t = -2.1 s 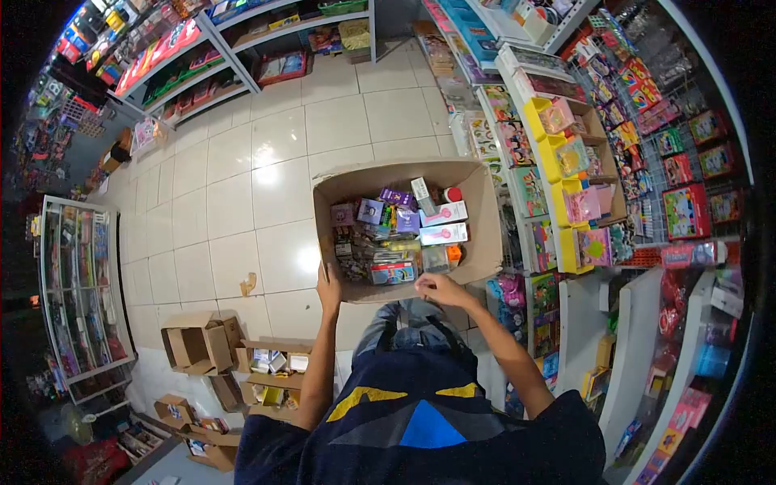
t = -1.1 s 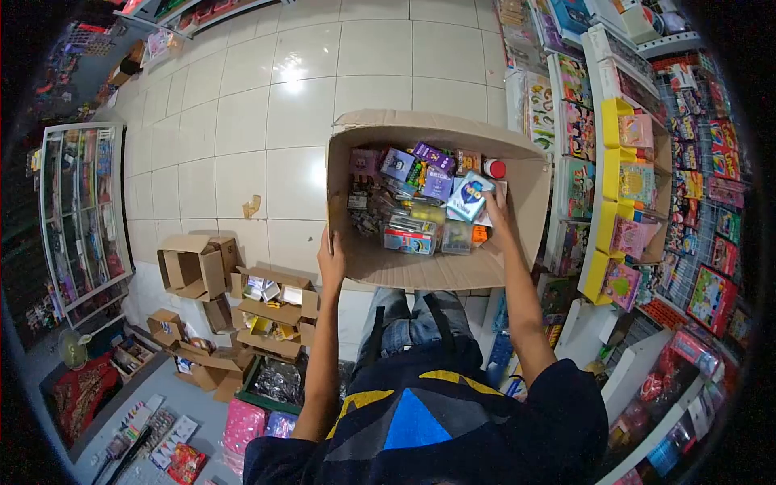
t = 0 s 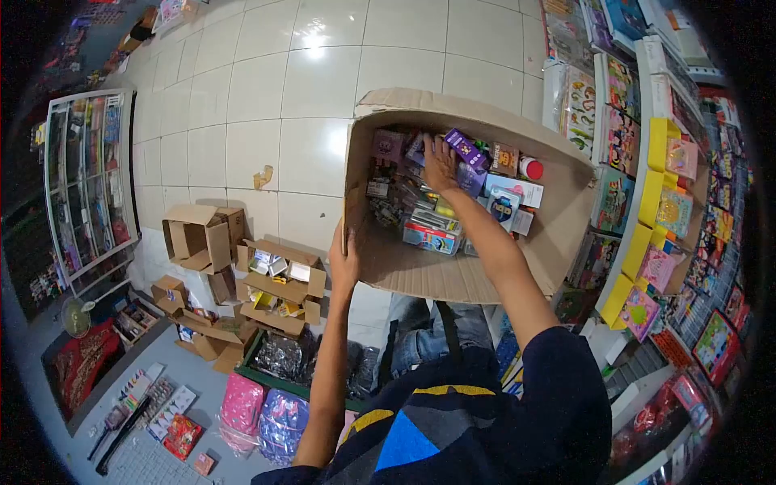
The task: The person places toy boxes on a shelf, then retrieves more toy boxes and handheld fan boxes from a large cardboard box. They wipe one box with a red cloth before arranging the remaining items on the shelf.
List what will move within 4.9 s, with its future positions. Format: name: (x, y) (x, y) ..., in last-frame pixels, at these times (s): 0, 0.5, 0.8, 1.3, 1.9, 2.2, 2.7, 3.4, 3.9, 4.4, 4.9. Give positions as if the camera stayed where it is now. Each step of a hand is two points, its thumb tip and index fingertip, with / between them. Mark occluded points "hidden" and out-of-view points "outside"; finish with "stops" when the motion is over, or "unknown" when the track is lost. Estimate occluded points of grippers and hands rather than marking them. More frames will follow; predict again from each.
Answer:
periwinkle Bricks box with black-eared character: (420, 149) (424, 178) (414, 213) (392, 249) (389, 260) (395, 267) (408, 282) (487, 325) (545, 428) outside outside
violet Bricks box with robot figure: (469, 178) (469, 178) (469, 178) (464, 177) (461, 181) (461, 183) (487, 232) (518, 322) (513, 395) (485, 419) (509, 433)
left hand: (351, 232)/(345, 220) (354, 236)/(340, 222) (411, 222)/(381, 198) (395, 249)/(381, 231) (393, 264)/(378, 244) (398, 267)/(383, 245) (413, 281)/(399, 253) (491, 315)/(492, 286) (542, 404)/(560, 387) outside outside
right hand: (425, 170)/(429, 137) (418, 195)/(437, 160) (411, 239)/(432, 187) (471, 196)/(464, 165) (465, 196)/(472, 164) (466, 201)/(472, 177) (514, 242)/(511, 231) (536, 344)/(530, 330) (506, 417)/(509, 408) (476, 436)/(478, 430) (497, 452)/(506, 445)

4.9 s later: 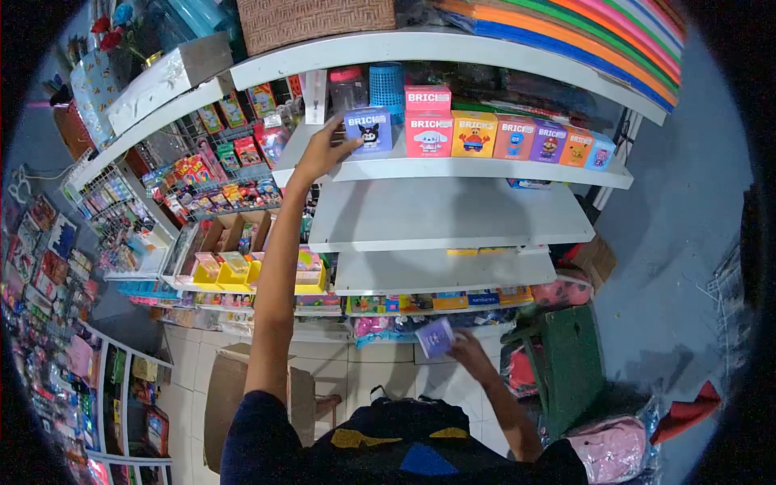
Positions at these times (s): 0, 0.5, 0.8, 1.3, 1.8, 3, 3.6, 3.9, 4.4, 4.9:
periwinkle Bricks box with black-eared character: (369, 131) (345, 122) (345, 122) (345, 122) (364, 109) (384, 108) stops
violet Bricks box with robot figure: (435, 338) (403, 204) (381, 164) (358, 140) (361, 137) (380, 134) stops
left hand: (360, 143)/(344, 119) (345, 137)/(327, 110) (351, 180)/(343, 130) (347, 157)/(335, 121) (363, 160)/(341, 101) (385, 161)/(366, 96) (389, 160)/(355, 96) (392, 161)/(351, 96) (346, 212)/(296, 181) outside
right hand: (455, 344)/(452, 333) (423, 221)/(420, 189) (397, 179)/(386, 146) (427, 177)/(424, 150) (471, 271)/(469, 244) (504, 331)/(502, 329) (492, 337)/(490, 335) (489, 340)/(487, 338) (472, 380)/(474, 377) (470, 409)/(471, 413)

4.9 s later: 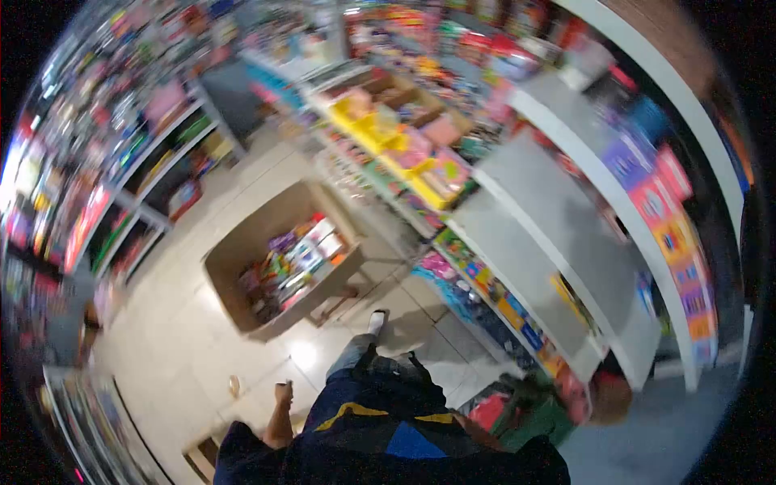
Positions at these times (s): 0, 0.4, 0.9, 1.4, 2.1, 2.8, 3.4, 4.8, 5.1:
brown Bricks box: hidden (302, 229) (302, 229) (302, 229) (300, 228) (271, 259) (248, 308) (243, 340) (276, 316)
lilac-pink Bricks box: (251, 280) (251, 280) (251, 280) (251, 280) (251, 280) (251, 280) (251, 280) (263, 265) (322, 284)
left hand: (296, 379)/(290, 382) (306, 392)/(306, 396) (226, 335)/(227, 336) (238, 316)/(232, 310) (240, 321)/(235, 315) (248, 272)/(240, 273) (249, 309)/(236, 309) (232, 340)/(229, 335) (268, 319)/(265, 305)
right hand: (440, 406)/(436, 408) (431, 279)/(431, 281) (315, 318)/(321, 321) (310, 252)/(317, 246) (289, 242)/(298, 221) (267, 265)/(278, 252) (260, 279)/(261, 270) (272, 259)/(272, 258) (333, 288)/(336, 279)

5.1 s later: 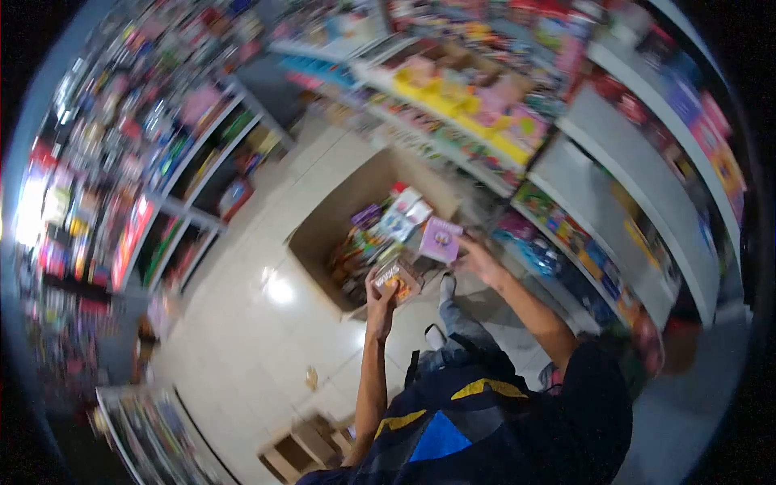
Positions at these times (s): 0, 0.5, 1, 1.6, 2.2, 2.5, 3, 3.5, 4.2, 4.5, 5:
brown Bricks box: (398, 281) (542, 320) (628, 346) (656, 311) (649, 312) (651, 318) (647, 319) (650, 319) (688, 319) (729, 322) hidden
lilac-pink Bricks box: (441, 240) (563, 324) (637, 333) hidden hidden hidden hidden hidden hidden hidden hidden
left hand: (392, 284)/(383, 271) (542, 322)/(544, 301) (626, 348)/(632, 325) (653, 316)/(657, 297) (649, 317)/(651, 298) (651, 322)/(652, 303) (649, 324)/(649, 305) (652, 322)/(653, 304) (689, 325)/(693, 305) (722, 329)/(731, 304) (648, 328)/(649, 314)
right hand: (457, 242)/(453, 235) (569, 331)/(572, 323) (632, 346)/(641, 334) unknown

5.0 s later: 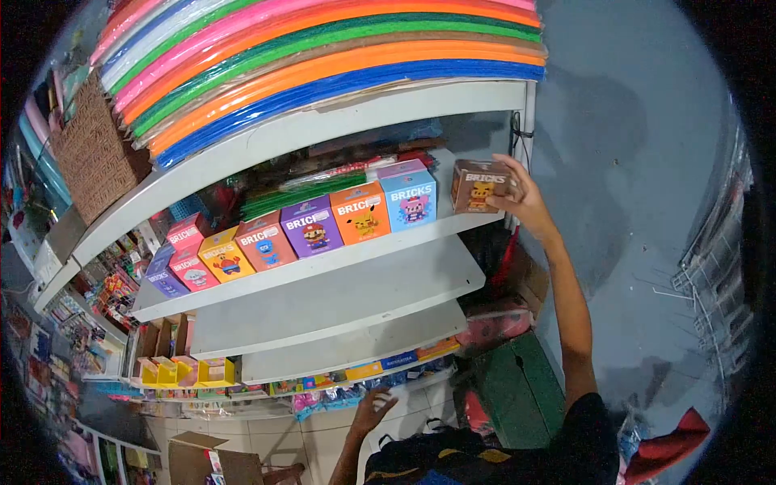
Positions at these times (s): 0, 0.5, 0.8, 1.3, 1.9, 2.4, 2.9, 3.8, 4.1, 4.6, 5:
brown Bricks box: (480, 187) (459, 189) stops
left hand: (396, 403)/(388, 391) (373, 438)/(363, 432) (381, 432)/(372, 425) (383, 436)/(373, 429) (379, 442)/(370, 435) (372, 460)/(366, 461) outside outside outside outside outside
right hand: (491, 203)/(496, 159) (470, 210)/(471, 159) (468, 211)/(472, 157) (437, 142)/(431, 143) (403, 153)/(406, 161) (368, 295)/(356, 271) (322, 425)/(323, 423) (256, 471)/(265, 464) (208, 479)/(211, 472) (229, 484)/(226, 467) outside/(218, 475)

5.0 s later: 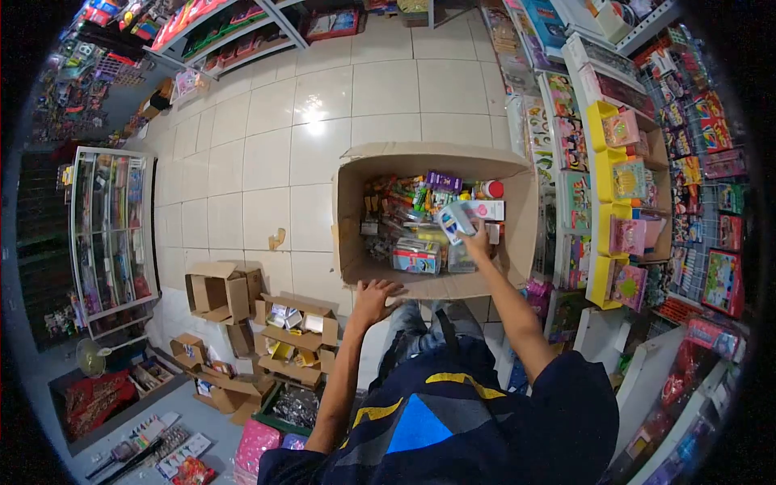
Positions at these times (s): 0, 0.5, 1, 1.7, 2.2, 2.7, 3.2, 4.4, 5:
teal and white Bricks box: (456, 222) (416, 254) (381, 274) (379, 275) (419, 318) (432, 381) (458, 445) (519, 463) (529, 450)
dark purple Bricks box: (444, 182) (444, 182) (441, 179) (435, 192) (441, 257) (465, 356) (482, 433) hidden hidden
left hand: (401, 302)/(401, 284) (412, 275)/(404, 246) (387, 289)/(371, 270) (387, 291)/(365, 273) (408, 327)/(420, 298) (417, 376)/(439, 365) (445, 435)/(469, 432) (509, 457)/(524, 449) (520, 443)/(532, 437)
right hand: (455, 233)/(469, 220) (416, 258)/(414, 238) (449, 204)/(447, 188) (438, 210)/(439, 186) (445, 295)/(454, 272) (455, 382)/(491, 369) (470, 454)/(491, 447) unknown

